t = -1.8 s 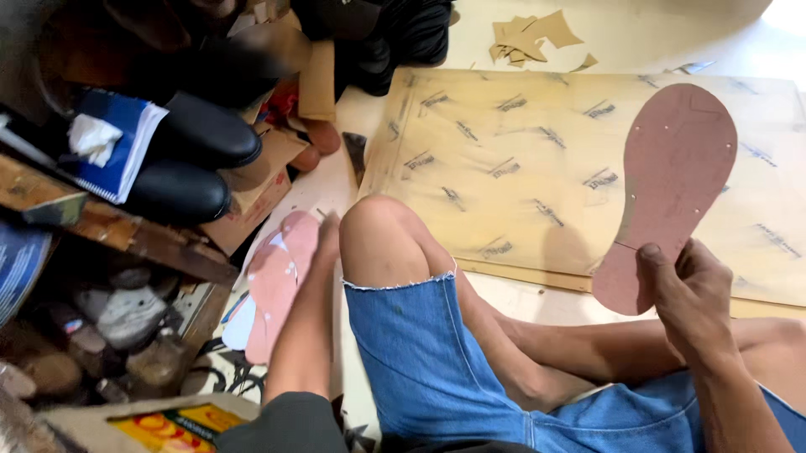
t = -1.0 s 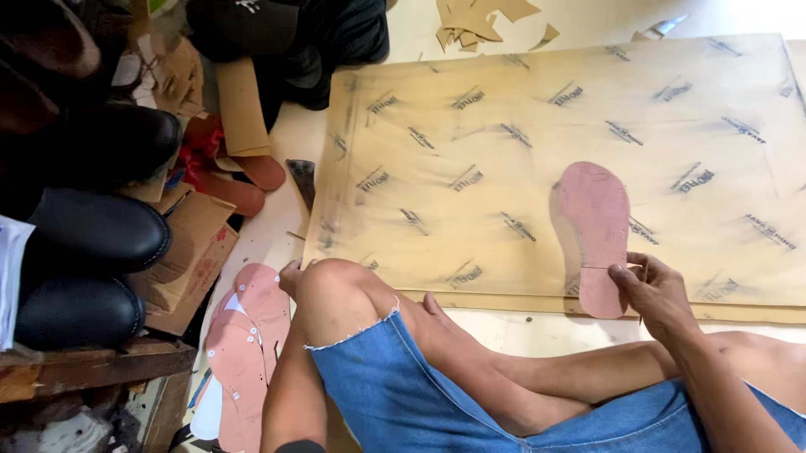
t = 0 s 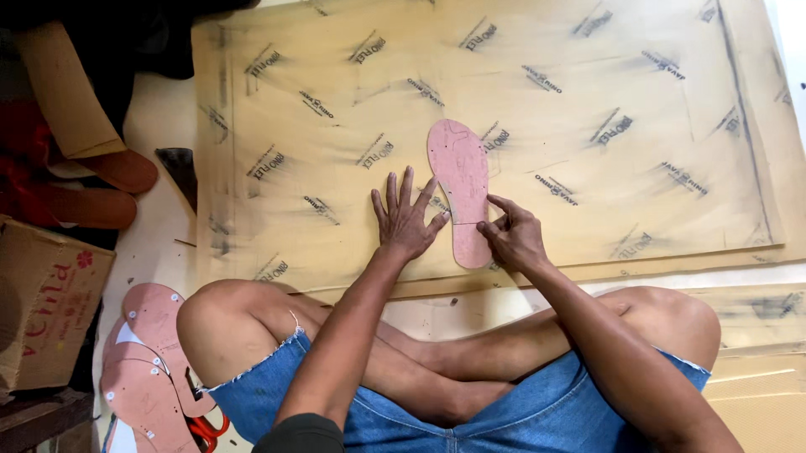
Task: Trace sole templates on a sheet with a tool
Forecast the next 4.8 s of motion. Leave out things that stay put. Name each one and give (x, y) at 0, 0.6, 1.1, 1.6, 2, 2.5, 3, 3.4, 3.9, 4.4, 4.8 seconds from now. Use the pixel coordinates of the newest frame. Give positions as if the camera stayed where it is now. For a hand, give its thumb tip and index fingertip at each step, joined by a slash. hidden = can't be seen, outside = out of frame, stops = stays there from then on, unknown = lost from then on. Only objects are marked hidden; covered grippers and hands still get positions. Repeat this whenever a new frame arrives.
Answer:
left hand: (447, 214)/(434, 180) (448, 216)/(437, 179) (451, 220)/(437, 179) (439, 209)/(437, 181) (469, 238)/(440, 182) (498, 271)/(500, 244) (466, 235)/(469, 175) (468, 241)/(462, 168) (464, 224)/(464, 170) (476, 258)/(464, 179) (473, 248)/(466, 183)
right hand: (482, 226)/(489, 198) (478, 229)/(486, 201) (480, 228)/(490, 200) (481, 229)/(489, 202) (488, 226)/(506, 192) (453, 233)/(454, 237) (433, 127)/(435, 132) (496, 187)/(498, 192) (458, 247)/(463, 251) (493, 203)/(496, 213) (454, 120)/(452, 125)

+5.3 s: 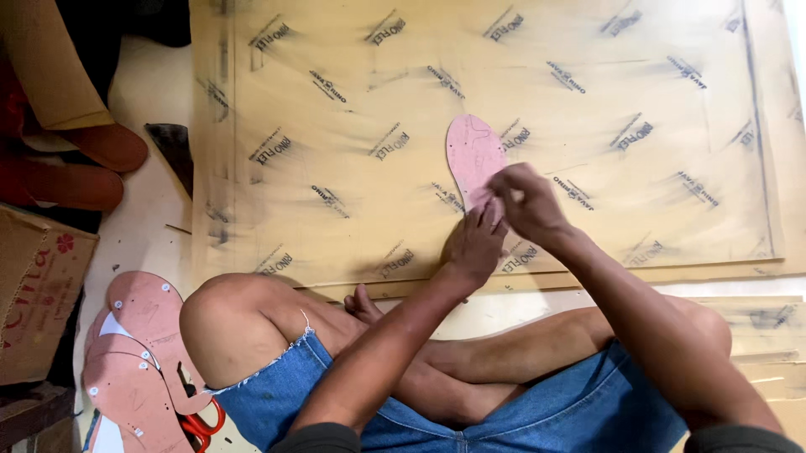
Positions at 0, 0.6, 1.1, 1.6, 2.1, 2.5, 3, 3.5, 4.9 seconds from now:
pink sole template: (479, 176) (506, 135) (533, 192) (524, 194) (526, 193) (524, 190) (525, 192) (518, 177) (531, 191)
left hand: (509, 252)/(507, 221) (480, 188)/(478, 168) (503, 200)/(496, 162) (506, 203)/(506, 171) (506, 204)/(509, 171) (505, 202)/(507, 169) (514, 218)/(506, 169) (555, 236)/(542, 214) (533, 225)/(530, 155)
right hand: (498, 182)/(489, 187) (580, 186)/(556, 206) (555, 221)/(561, 201) (545, 227)/(551, 195) (546, 233)/(553, 196) (543, 230)/(551, 193) (545, 231)/(553, 192) (529, 202)/(520, 198) (521, 243)/(522, 252)

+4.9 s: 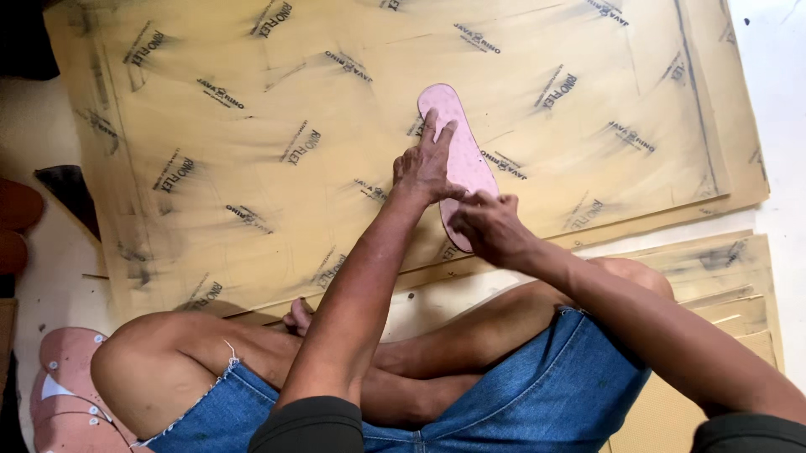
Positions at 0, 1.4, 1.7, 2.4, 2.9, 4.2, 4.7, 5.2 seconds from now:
pink sole template: (460, 164) (458, 165) (477, 145) (543, 154) (514, 151) (494, 151) stops
large tan printed sheet: (390, 132) (390, 132) (390, 132) (394, 106) (401, 129) stops
left hand: (468, 198)/(453, 125) (433, 275)/(428, 233) (156, 242)/(132, 230) (105, 277)/(97, 286) (163, 223)/(126, 204) (488, 186)/(472, 142) (473, 177)/(469, 143) (487, 187)/(470, 143)
right hand: (456, 221)/(460, 230) (449, 196)/(493, 158) (502, 161)/(502, 160) (565, 158)/(582, 124) (536, 149)/(538, 126) (518, 164)/(518, 123) stops

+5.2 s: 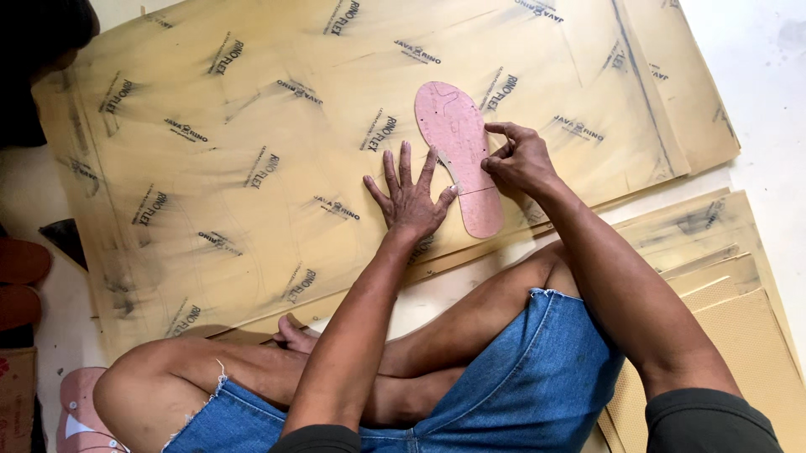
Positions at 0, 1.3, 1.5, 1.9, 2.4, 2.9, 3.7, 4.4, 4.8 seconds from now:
pink sole template: (460, 157) (471, 169) (464, 162) (463, 161) (462, 160) (463, 161) (462, 145) (495, 137) (527, 140)
left hand: (453, 192)/(433, 151) (469, 198)/(467, 139) (482, 209)/(461, 133) (484, 206)/(461, 133) (476, 198)/(465, 136) (483, 206)/(457, 145) (514, 223)/(502, 181) (462, 121)/(465, 121) (487, 167)/(473, 128)
right hand: (485, 165)/(485, 130) (422, 84)/(420, 104) (452, 72)/(447, 79) (502, 238)/(506, 242) (479, 219)/(478, 223) (483, 130)/(494, 139) (498, 122)/(495, 136) (571, 95)/(521, 129) (541, 177)/(555, 142)

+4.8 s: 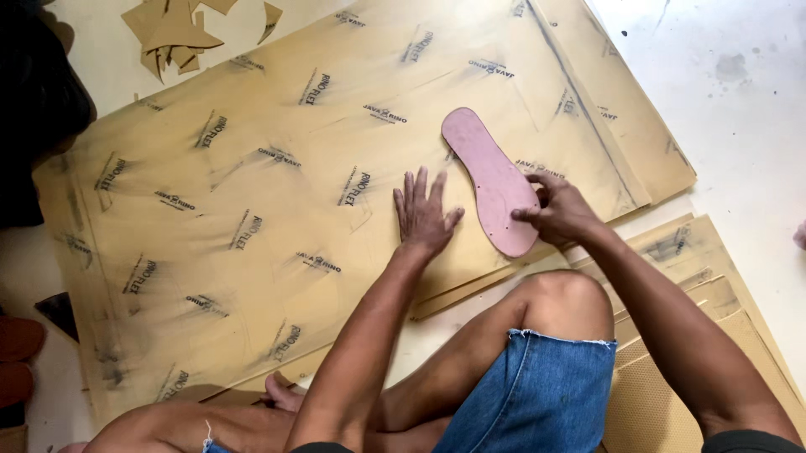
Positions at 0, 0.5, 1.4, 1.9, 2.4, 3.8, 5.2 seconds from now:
pink sole template: (494, 182) (484, 190) (483, 188) (483, 189) (482, 189) (473, 173) (484, 187)
left hand: (460, 210)/(443, 175) (469, 210)/(455, 175) (466, 209)/(455, 176) (467, 210)/(456, 176) (467, 210)/(455, 175) (523, 235)/(514, 222) (492, 204)/(471, 153)
right hand: (510, 215)/(521, 182) (506, 218)/(514, 182) (515, 219)/(512, 185) (515, 220)/(513, 184) (515, 221)/(513, 185) (474, 192)/(477, 196) (484, 228)/(489, 233)

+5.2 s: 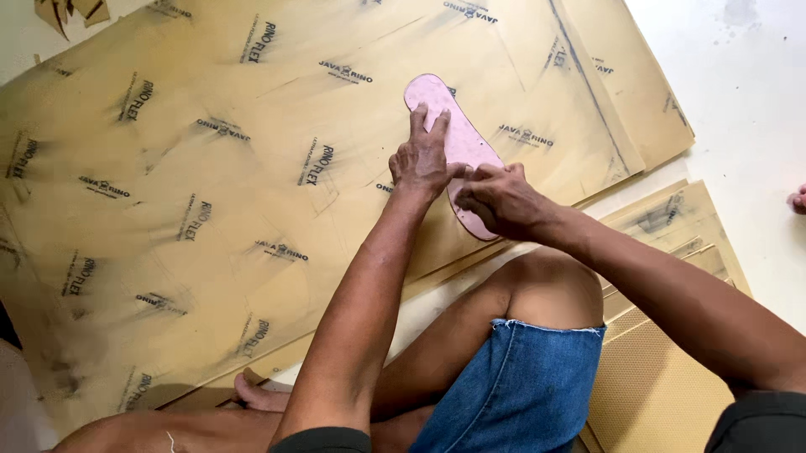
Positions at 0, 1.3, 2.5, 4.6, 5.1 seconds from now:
pink sole template: (461, 154) (469, 164) (462, 159) hidden (577, 168)
large tan printed sheet: (302, 182) (302, 182) (302, 182) (267, 285) (323, 191)
left hand: (470, 173)/(446, 114) (480, 197)/(450, 138) (154, 303)/(124, 282) outside outside
right hand: (462, 202)/(467, 206) (410, 73)/(407, 87) (452, 188)/(492, 147) unknown

